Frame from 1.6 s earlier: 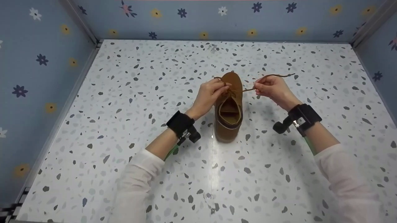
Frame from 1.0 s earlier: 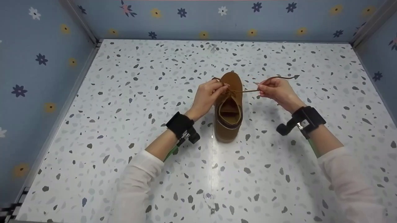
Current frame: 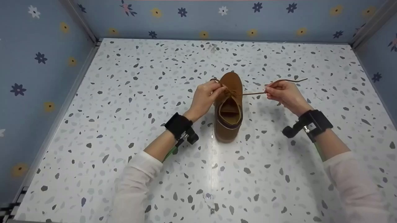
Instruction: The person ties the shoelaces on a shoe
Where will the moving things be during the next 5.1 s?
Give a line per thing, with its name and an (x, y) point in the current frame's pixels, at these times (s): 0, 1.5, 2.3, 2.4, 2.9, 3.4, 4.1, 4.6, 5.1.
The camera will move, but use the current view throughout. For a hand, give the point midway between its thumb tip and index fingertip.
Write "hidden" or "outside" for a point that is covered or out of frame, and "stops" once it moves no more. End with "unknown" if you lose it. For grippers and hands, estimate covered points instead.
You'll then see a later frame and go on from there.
left hand: (219, 87) (218, 89) (215, 91) stops
right hand: (265, 86) (274, 89) (280, 90) (280, 89) (282, 89) (285, 88) unknown

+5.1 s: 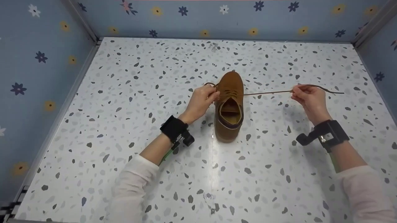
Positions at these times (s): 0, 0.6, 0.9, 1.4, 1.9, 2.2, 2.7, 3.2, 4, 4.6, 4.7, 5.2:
brown shoelace: (242, 95) (242, 94) (242, 95) (242, 95) (242, 94) (242, 95) (242, 94) (243, 94) (244, 91) (244, 90) (244, 89) (243, 87)
left hand: (214, 93) (213, 93) (212, 93) (214, 89) (220, 88) (221, 85) (226, 81) (228, 89) (226, 84) (228, 86) stops
right hand: (292, 86) (294, 85) (295, 86) (295, 84) (293, 83) (292, 83) (291, 84) (292, 80) (290, 63) (283, 52) (282, 50) (268, 40)

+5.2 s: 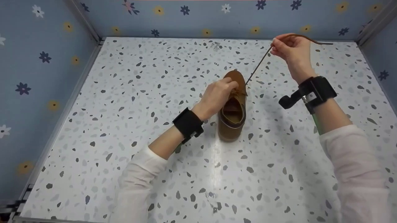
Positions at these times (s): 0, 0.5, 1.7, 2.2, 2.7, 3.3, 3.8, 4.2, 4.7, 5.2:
brown shoelace: (245, 85) (242, 79) (224, 76) (202, 89) (204, 90) (204, 90) (238, 87) (235, 90) (231, 90) (229, 90)
left hand: (230, 86) (231, 87) (233, 89) (233, 88) (233, 88) (233, 87) (233, 85) (233, 84) (224, 80) (219, 84)
right hand: (271, 38) (248, 36) (212, 52) (201, 64) (215, 56) (234, 64) (237, 80) (233, 88) stops

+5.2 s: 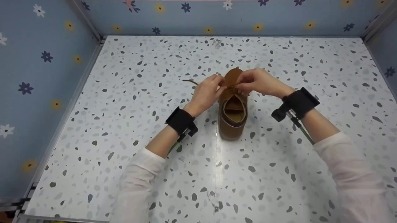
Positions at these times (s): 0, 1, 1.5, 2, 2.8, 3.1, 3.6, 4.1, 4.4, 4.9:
brown shoelace: (231, 88) (231, 88) (231, 87) (231, 88) (232, 89) (233, 90) (234, 90) (235, 91) (235, 91) (238, 93)
left hand: (220, 83) (218, 83) (216, 82) (217, 84) (219, 88) (221, 90) (226, 95) (233, 100) (236, 101) (248, 108)

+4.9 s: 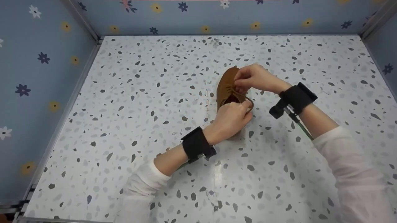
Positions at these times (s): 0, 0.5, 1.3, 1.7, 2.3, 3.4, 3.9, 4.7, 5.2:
left hand: (246, 107) (253, 110) (222, 86) (228, 86) (229, 84) stops
right hand: (231, 81) (231, 81) (230, 81) (229, 81) (226, 81) (234, 84) (233, 86) (235, 85) (236, 97)

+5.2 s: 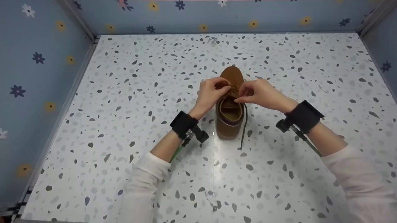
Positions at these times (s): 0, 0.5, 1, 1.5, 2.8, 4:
right hand: (235, 96) (235, 98) (235, 92) (233, 89) (232, 89) (231, 80)

